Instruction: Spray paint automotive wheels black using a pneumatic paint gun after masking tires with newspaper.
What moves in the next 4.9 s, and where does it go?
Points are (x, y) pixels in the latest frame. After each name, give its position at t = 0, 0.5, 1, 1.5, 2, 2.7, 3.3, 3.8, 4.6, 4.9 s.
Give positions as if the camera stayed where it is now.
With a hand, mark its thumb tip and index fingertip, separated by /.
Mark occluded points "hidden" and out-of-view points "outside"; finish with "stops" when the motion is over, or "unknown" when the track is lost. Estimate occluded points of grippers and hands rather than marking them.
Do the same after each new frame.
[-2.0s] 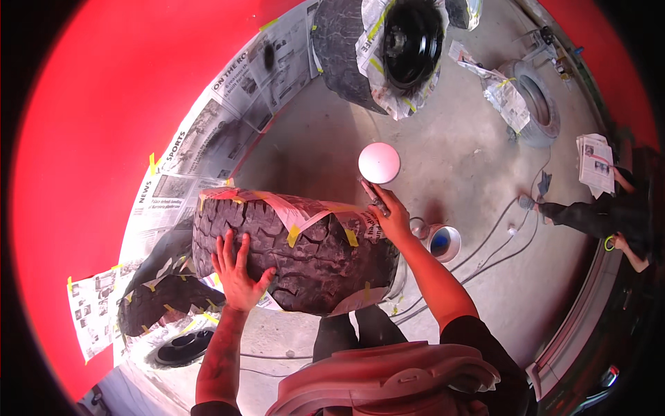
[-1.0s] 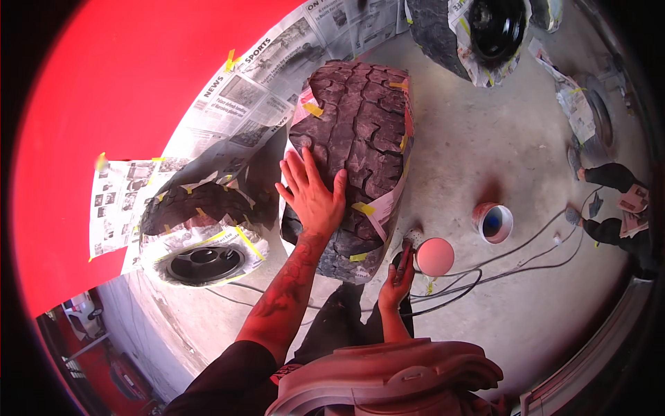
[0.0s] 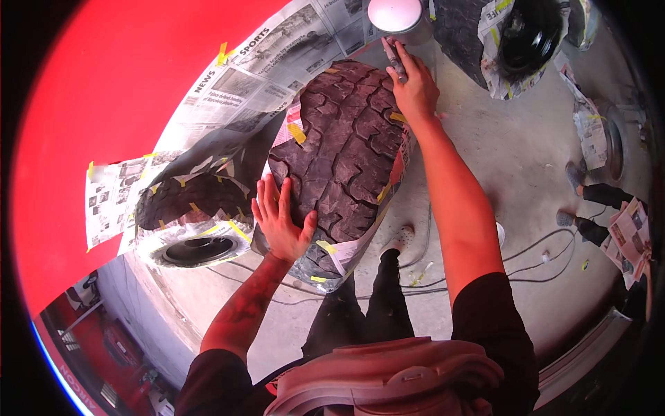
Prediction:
newspaper-masked wheel with black rim: (338, 172) (352, 189) (347, 174) (340, 118) (341, 108) (336, 127) (333, 154) stops
metal paint spray gun with cup: (396, 40) (434, 94) (472, 119) (523, 185) (515, 252) (482, 268) (461, 236) (407, 154) (347, 168) (380, 158)
left hand: (316, 213)/(286, 178) (328, 241)/(304, 204) (306, 202)/(301, 159) (287, 88)/(288, 61) (271, 39)/(277, 27) (260, 146)/(247, 129) (357, 316)/(357, 312) (385, 312)/(366, 295) stops
right hand: (391, 72)/(399, 44) (423, 123)/(432, 99) (446, 137)/(467, 120) (492, 191)/(512, 176) (482, 259)/(504, 243) (458, 301)/(472, 272) (437, 261)/(444, 235) (394, 179)/(398, 169) (339, 182)/(340, 174) (374, 178)/(375, 175)

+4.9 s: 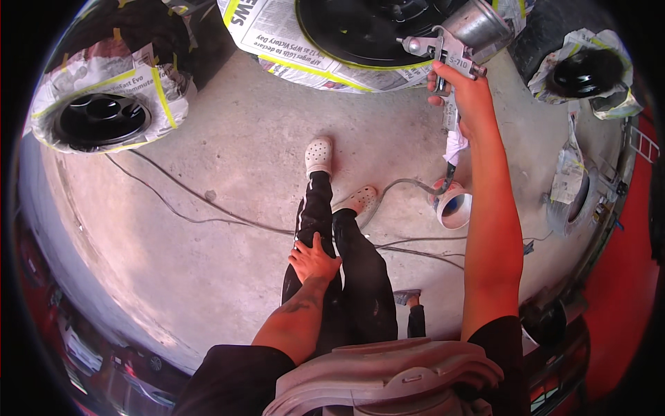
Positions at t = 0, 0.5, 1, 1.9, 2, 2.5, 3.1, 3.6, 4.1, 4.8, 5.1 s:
metal paint spray gun with cup: (460, 46) (464, 89) (499, 88) (470, 104) (466, 85) (474, 95) (464, 50) (498, 81) (492, 86) (514, 90) (485, 79)
left hand: (336, 261)/(314, 234) (333, 261)/(311, 234) (330, 259)/(309, 233) (324, 257)/(306, 229) (323, 259)/(306, 231) (322, 260)/(305, 232) (320, 258)/(304, 228) (319, 254)/(304, 226) stops
right hand: (438, 63)/(434, 62) (432, 106)/(437, 100) (463, 101)/(484, 85) (435, 85)/(456, 92) (427, 72)/(454, 75) (438, 73)/(462, 78) (403, 49)/(441, 30) (458, 77)/(490, 70) (453, 94)/(482, 78) (469, 92)/(497, 73) (440, 89)/(464, 68)

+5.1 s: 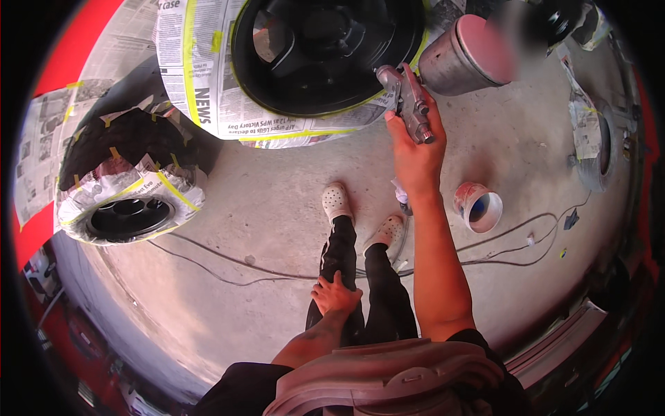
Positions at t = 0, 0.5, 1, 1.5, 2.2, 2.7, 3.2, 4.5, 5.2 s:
metal paint spray gun with cup: (433, 83) (444, 95) (445, 97) (425, 152) (519, 104) (388, 116) (409, 126) (388, 127) (272, 73)
left hand: (355, 293)/(336, 273) (354, 294)/(335, 273) (356, 293)/(336, 274) (352, 292)/(334, 272) (353, 290)/(334, 272) (353, 290)/(333, 271) (355, 291)/(336, 272) (356, 292)/(337, 273) (287, 317)/(265, 286)
right hand: (392, 117)/(409, 83) (407, 124)/(424, 96) (411, 129)/(425, 99) (405, 189)/(411, 158) (477, 96)/(491, 93) (353, 179)/(357, 130) (380, 166)/(382, 145) (356, 171)/(365, 133) (261, 126)/(257, 87)

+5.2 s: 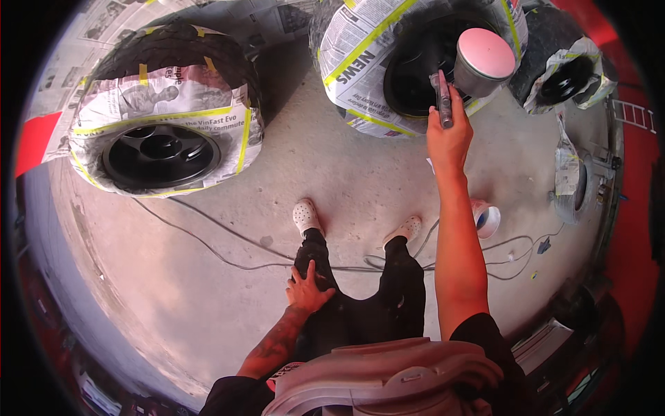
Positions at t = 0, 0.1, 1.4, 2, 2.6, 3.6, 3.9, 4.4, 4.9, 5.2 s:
metal paint spray gun with cup: (460, 83) (462, 91) (474, 114) (459, 123) (468, 116) (496, 101) (468, 113) (481, 131) (473, 172) (447, 180)
left hand: (332, 294)/(310, 262) (329, 283)/(308, 249) (343, 145)/(338, 137) (331, 138)/(326, 130) (324, 160)/(323, 145) (397, 223)/(415, 213) (388, 224)/(405, 211) (311, 164)/(313, 153) (310, 163)/(312, 153) (306, 163)/(307, 154)
right hand: (430, 108)/(444, 84) (433, 115)/(449, 91) (448, 121)/(464, 112) (430, 120)/(445, 115) (446, 122)/(450, 117) (480, 110)/(485, 106) (445, 122)/(451, 117) (455, 141)/(477, 133) (444, 179)/(455, 174) (421, 188)/(433, 180)

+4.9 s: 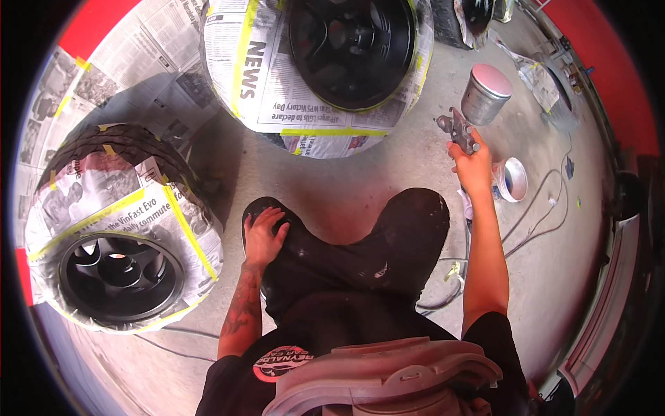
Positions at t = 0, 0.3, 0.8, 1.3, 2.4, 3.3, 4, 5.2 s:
metal paint spray gun with cup: (470, 114) (450, 143) (454, 145) (484, 102) (457, 75) (434, 10) outside outside
left hand: (286, 227)/(282, 214) (282, 230)/(278, 218) (380, 262)/(389, 242) (398, 284)/(412, 266) (407, 275)/(420, 260) unknown
right hand: (446, 146)/(453, 133) (427, 173)/(434, 156) (434, 172)/(444, 151) (461, 115)/(474, 103) (433, 99)/(444, 81) (428, 31)/(433, 12) (430, 17)/outside (408, 11)/outside

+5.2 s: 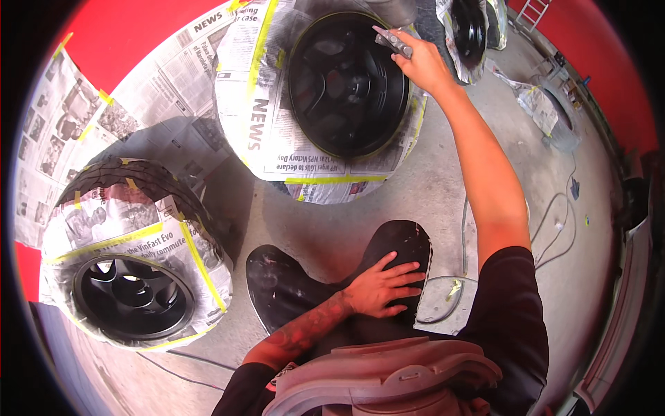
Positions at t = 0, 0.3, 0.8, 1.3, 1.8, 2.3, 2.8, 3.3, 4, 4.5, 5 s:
metal paint spray gun with cup: (393, 33) (366, 16) (397, 20) (372, 78) (406, 115) (395, 102) (404, 78) (400, 71) (419, 130) (399, 129) (419, 131)
left hand: (401, 309)/(417, 292) (405, 309)/(420, 293) (404, 310)/(419, 292) (405, 311)/(423, 295) (390, 320)/(405, 303) unknown
right hand: (394, 59)/(394, 33) (360, 34)/(366, 24) (388, 34)/(386, 32) (362, 115)/(367, 84) (382, 139)/(388, 125) (370, 122)/(382, 107) (387, 106)/(398, 85) (388, 98)/(395, 83) (404, 156)/(409, 147) (389, 163)/(394, 141) (408, 163)/(415, 141)

